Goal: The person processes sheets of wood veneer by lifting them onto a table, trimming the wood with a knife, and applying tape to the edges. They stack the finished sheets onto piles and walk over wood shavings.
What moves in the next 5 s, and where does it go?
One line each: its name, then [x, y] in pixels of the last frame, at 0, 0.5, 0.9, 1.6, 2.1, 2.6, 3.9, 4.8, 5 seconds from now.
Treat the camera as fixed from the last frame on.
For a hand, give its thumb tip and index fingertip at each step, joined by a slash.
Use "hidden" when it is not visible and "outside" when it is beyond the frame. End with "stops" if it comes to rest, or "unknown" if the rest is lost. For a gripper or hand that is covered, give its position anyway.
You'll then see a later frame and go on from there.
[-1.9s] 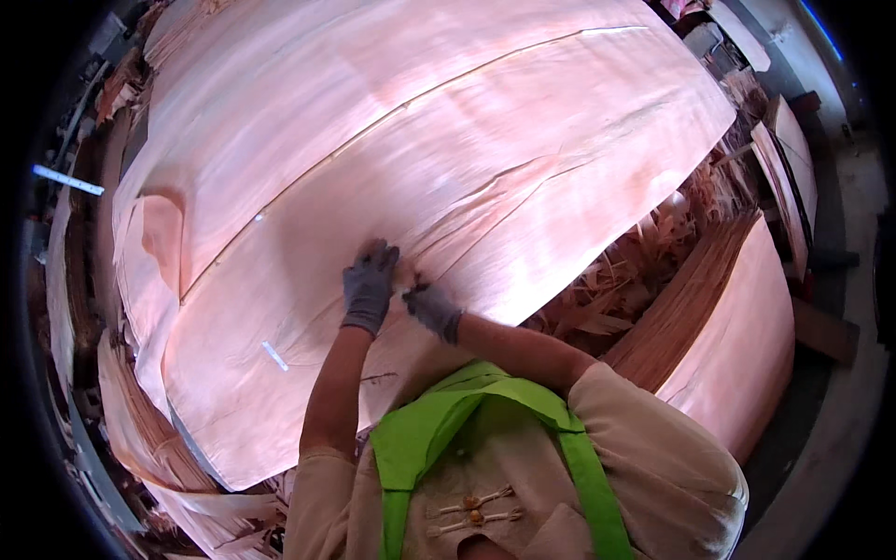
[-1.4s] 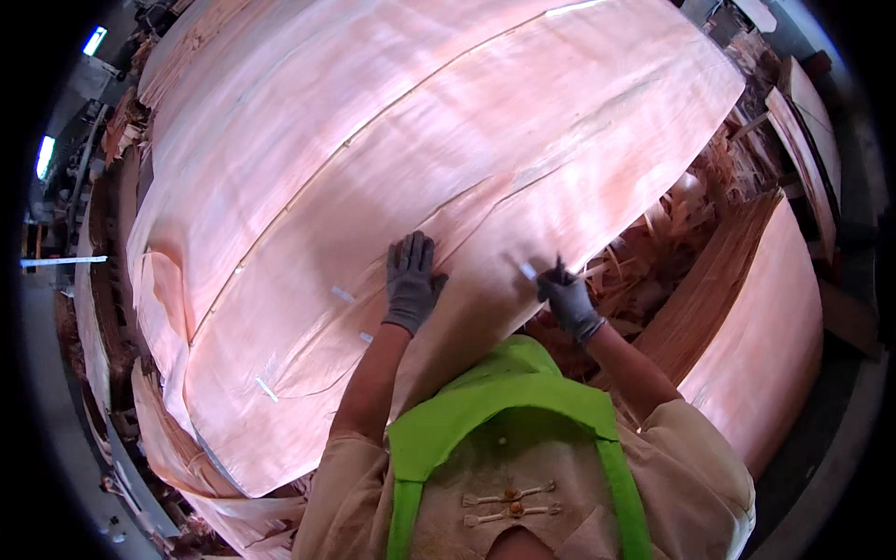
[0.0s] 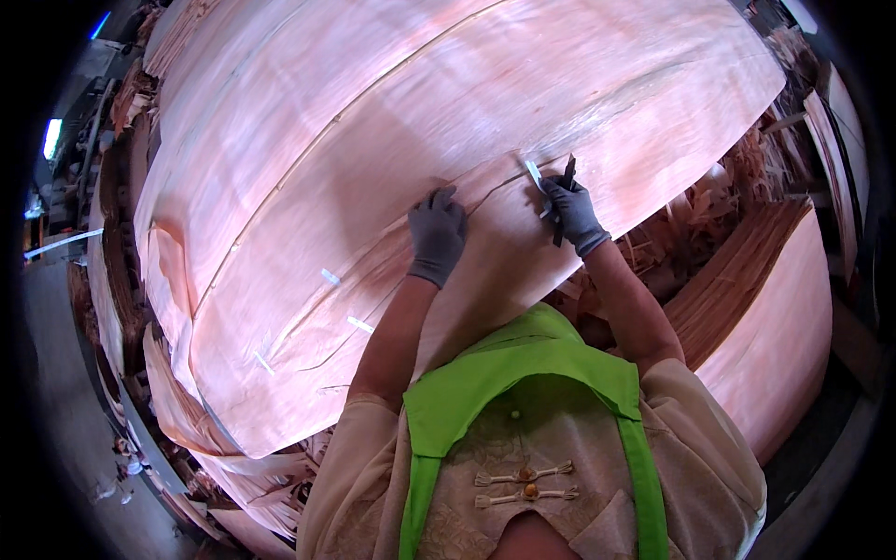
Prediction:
small dark knife: [566, 189] [567, 188] [557, 181] [546, 169] [544, 236] [466, 194] [635, 224] [616, 256] [587, 259]
cracked, taped veneer sheet: [448, 203] [448, 203] [448, 203] [448, 203] [448, 203] [448, 203] [418, 222] [477, 319] [470, 318]
white tape strip: [533, 172] [536, 173] [525, 171] [511, 163] [516, 163] [516, 163] [516, 163] hidden hidden
thin bamboo stick: [361, 95] [361, 95] [361, 95] [361, 95] [361, 95] [361, 95] [361, 95] [361, 95] [427, 245]
left hand: [461, 213]/[457, 210] [467, 219]/[461, 208] [493, 220]/[484, 190] [496, 189]/[520, 175] [438, 206]/[450, 183] [438, 265]/[441, 244] [345, 399]/[358, 407] [354, 427]/[328, 421] [319, 398]/[302, 387]
right hand: [545, 180]/[541, 187] [547, 180]/[543, 185] [536, 176]/[533, 182] [531, 179]/[532, 188] [521, 241]/[519, 242] [461, 210]/[471, 200] [629, 212]/[626, 214] [600, 253]/[599, 249] [573, 243]/[565, 250]

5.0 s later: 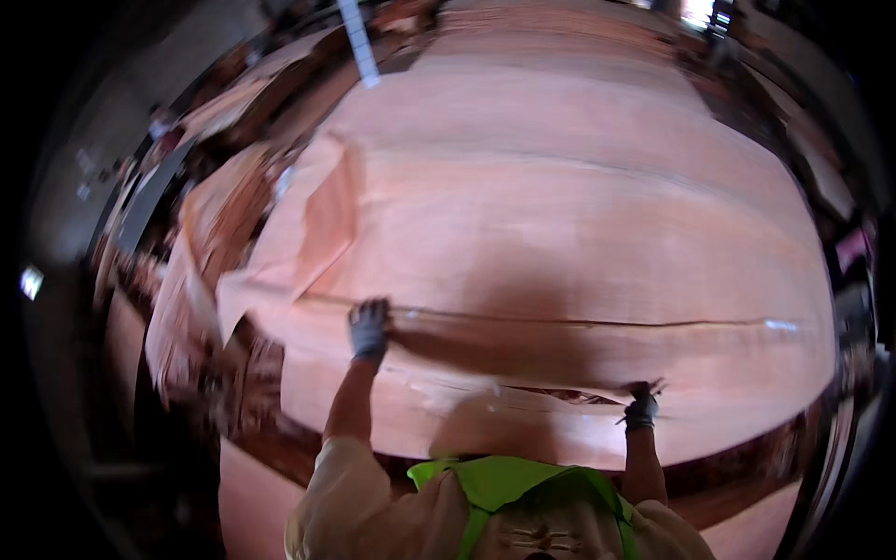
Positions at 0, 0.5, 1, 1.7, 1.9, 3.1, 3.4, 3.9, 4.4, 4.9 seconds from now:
small dark knife: [644, 402] [638, 416] [636, 407] [633, 393] [624, 386] [563, 340] [602, 335] [614, 394] [620, 394] [556, 335]
thin bamboo stick: [539, 321] [541, 329] [521, 364] [522, 367] [480, 357] [449, 306] [470, 299] [345, 257] stops
curled veneer offcut: [319, 224] [319, 224] [319, 224] [319, 224] [319, 224] [319, 224] [319, 224] [290, 263] [270, 267] [188, 312]
veneer sheet with hole and dark streaks: [539, 252] [572, 249] [535, 293] [540, 291] [496, 290] [473, 278] [472, 274] [514, 286] [503, 282] [444, 263]
left hand: [384, 327]/[384, 306] [369, 303]/[370, 299] [377, 315]/[379, 311] [379, 318]/[383, 313] [380, 320]/[383, 310] [380, 344]/[387, 348] [369, 340]/[370, 346] [326, 331]/[321, 338] [317, 335]/[311, 338] [221, 360]/[225, 358]
right hand: [645, 383]/[633, 388] [633, 403]/[630, 412] [624, 464]/[620, 467] [636, 380]/[631, 383] [612, 376]/[610, 383] [571, 344]/[562, 328] [611, 336]/[601, 322] [605, 376]/[596, 387] [615, 376]/[609, 390] [552, 322]/[556, 325]

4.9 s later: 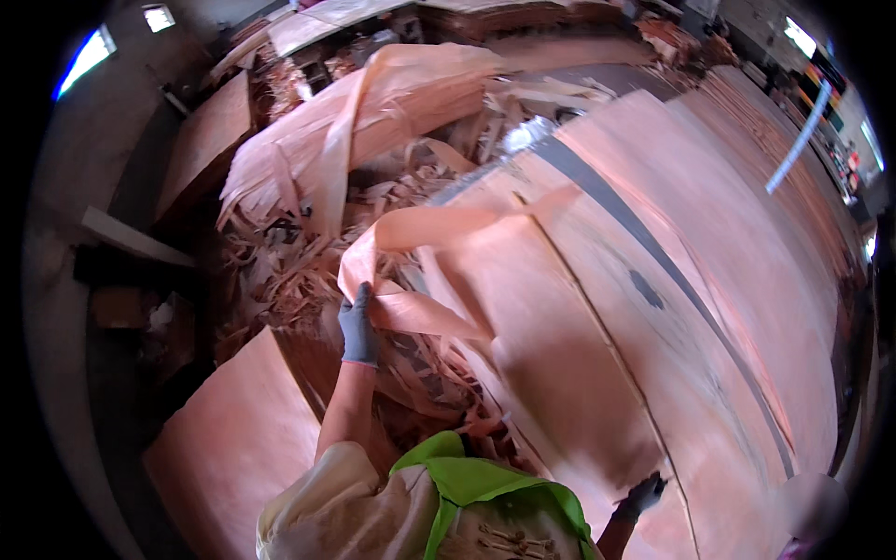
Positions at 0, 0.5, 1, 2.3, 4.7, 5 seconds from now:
small dark knife: [652, 486] [583, 345] [605, 363] [460, 217] [619, 525] [728, 546]
curled veneer offcut: [392, 245] [270, 308] [305, 237] [272, 143] stops
long veneer strip: [340, 140] [340, 140] [340, 140] [340, 140] [759, 354] [778, 334]
left hand: [364, 285]/[368, 282] [206, 343]/[214, 333] [219, 226]/[223, 225] [347, 96]/[342, 94] unknown
right hand: [659, 476]/[659, 479] [588, 320]/[584, 326] [598, 343]/[586, 347] [475, 204]/[468, 215] [623, 512]/[636, 513] [723, 554]/[732, 544]

